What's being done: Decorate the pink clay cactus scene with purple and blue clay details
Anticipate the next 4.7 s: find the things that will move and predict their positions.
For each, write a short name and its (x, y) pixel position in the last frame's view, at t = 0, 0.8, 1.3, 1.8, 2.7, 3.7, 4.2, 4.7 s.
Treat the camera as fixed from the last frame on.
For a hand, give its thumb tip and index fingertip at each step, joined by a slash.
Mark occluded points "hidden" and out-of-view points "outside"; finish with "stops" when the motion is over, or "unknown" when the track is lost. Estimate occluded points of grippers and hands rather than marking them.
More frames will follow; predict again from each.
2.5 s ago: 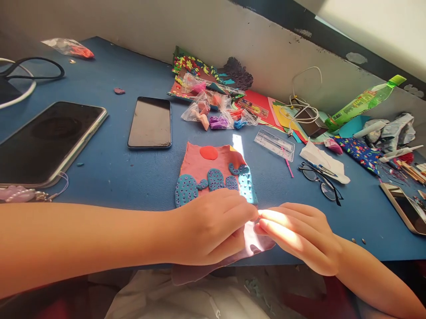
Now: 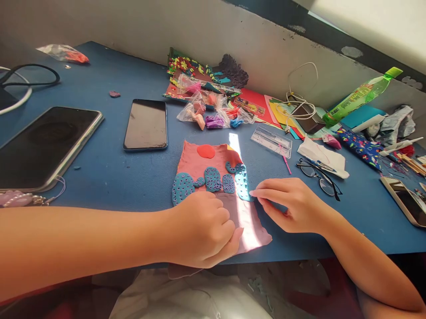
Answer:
pink clay sheet with blue cactus scene: (214, 195) (214, 195) (214, 195) (216, 196) (207, 213) stops
pink needle tool: (286, 164) (286, 164) (288, 161) (284, 171) (267, 157) (253, 159) (258, 162) (252, 164)
left hand: (238, 229)/(212, 240) (237, 230)/(212, 241) (236, 232)/(212, 241) (242, 234)/(213, 235) (232, 200)/(224, 201) (237, 206)/(223, 194) (237, 206)/(226, 191) (237, 206)/(226, 191)
right hand: (262, 199)/(253, 201) (258, 192)/(255, 191) (284, 157)/(287, 164) (280, 173)/(295, 175) (256, 164)/(251, 168) (247, 167)/(242, 171) (248, 169)/(241, 174) (245, 171)/(237, 175)

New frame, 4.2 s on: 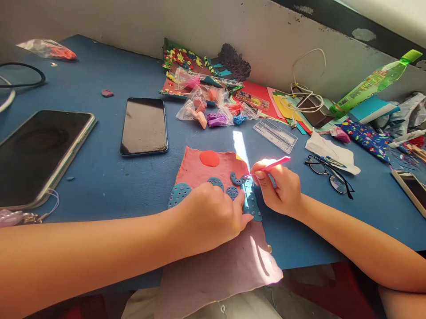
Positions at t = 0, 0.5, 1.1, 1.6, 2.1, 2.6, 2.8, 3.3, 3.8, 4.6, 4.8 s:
pink needle tool: (272, 166) (265, 168) (276, 160) (265, 163) (272, 167) (266, 167) (264, 169) (271, 167) (279, 178) (278, 182) (276, 183)
left hand: (248, 213)/(234, 196) (248, 213)/(235, 196) (247, 214)/(231, 199) (248, 213)/(233, 198) (248, 213)/(237, 195) (249, 213)/(232, 197) (248, 213)/(235, 196) (248, 214)/(236, 195) (248, 217)/(235, 202) (247, 215)/(229, 207) (249, 217)/(230, 207)
right hand: (260, 173)/(251, 179) (255, 175)/(246, 179) (265, 167)/(258, 172) (257, 170)/(252, 176) (262, 174)/(255, 180) (257, 174)/(249, 179) (254, 175)/(248, 179) (261, 175)/(253, 180) (265, 186)/(259, 191) (264, 188)/(257, 194) (261, 191)/(256, 195)

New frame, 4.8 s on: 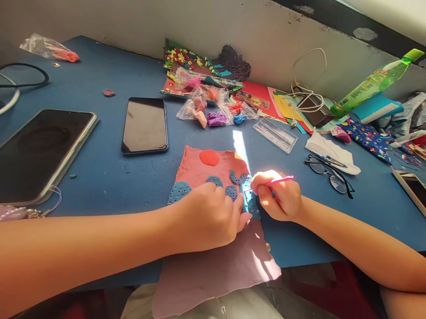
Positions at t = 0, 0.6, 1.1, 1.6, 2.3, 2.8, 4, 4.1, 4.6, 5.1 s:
pink needle tool: (274, 182) (282, 169) (273, 172) (265, 175) (274, 181) (270, 187) (279, 165) (278, 166) (269, 167) (281, 165)
left hand: (247, 215)/(229, 206) (247, 213)/(233, 201) (247, 214)/(237, 197) (248, 214)/(236, 199) (249, 221)/(239, 204) (249, 220)/(233, 211) (247, 218)/(238, 202) (247, 218)/(240, 200) (247, 218)/(237, 202) (247, 218)/(242, 200)
right hand: (259, 190)/(254, 193) (265, 178)/(259, 182) (260, 180)/(256, 188) (254, 181)/(248, 186) (260, 189)/(256, 201) (256, 193)/(254, 204) (266, 171)/(260, 183) (265, 173)/(259, 185) (258, 173)/(254, 182) (268, 171)/(260, 183)

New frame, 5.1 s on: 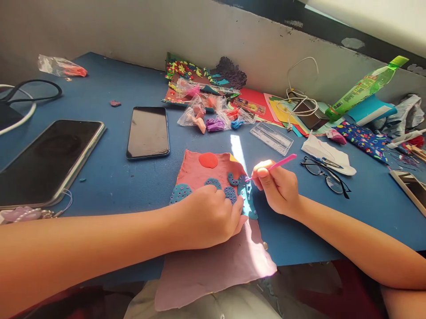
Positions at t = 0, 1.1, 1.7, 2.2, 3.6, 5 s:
pink needle tool: (274, 166) (261, 172) (273, 167) (264, 174) (272, 166) (266, 160)
right hand: (262, 172)/(255, 183) (251, 178)/(247, 186) (260, 173)/(257, 185) (254, 179)/(252, 192) (259, 171)/(258, 185) (257, 165)/(254, 177)

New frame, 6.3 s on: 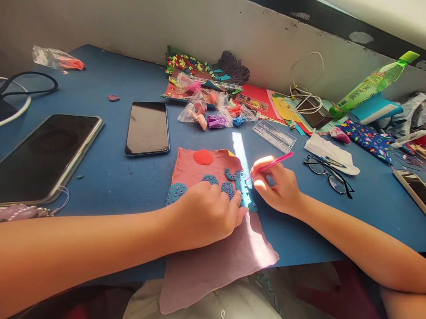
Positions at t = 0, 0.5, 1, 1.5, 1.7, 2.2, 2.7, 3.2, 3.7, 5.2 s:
pink needle tool: (270, 165) (267, 166) (267, 165) (282, 185) (280, 183) (277, 180) (274, 176) (271, 169) (270, 170) (277, 176)
right hand: (257, 176)/(255, 176) (257, 176)/(253, 176) (256, 176)/(250, 177) (262, 170)/(257, 179) (266, 172)/(261, 188) (268, 169)/(256, 184) (257, 167)/(269, 183) (248, 162)/(263, 178) (248, 164)/(262, 179) (246, 180)/(250, 186)

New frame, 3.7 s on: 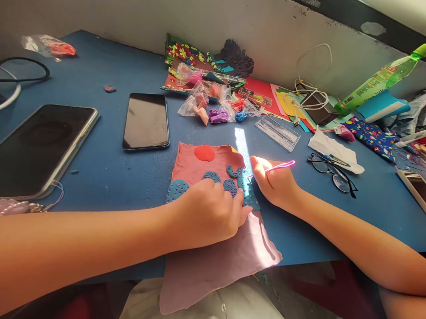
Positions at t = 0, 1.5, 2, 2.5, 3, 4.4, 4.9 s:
pink needle tool: (276, 167) (282, 174) (281, 165) (280, 167) (278, 170) (296, 166) (292, 160)
left hand: (248, 207)/(234, 195) (247, 212)/(230, 204) (248, 212)/(232, 204) (249, 212)/(234, 203) (248, 211)/(233, 202) (260, 302)/(213, 279) unknown
right hand: (252, 161)/(266, 177) (250, 178)/(254, 184) (254, 179)/(262, 184) (255, 180)/(262, 185) (255, 181)/(260, 186) (266, 173)/(257, 179) (265, 167)/(257, 172)

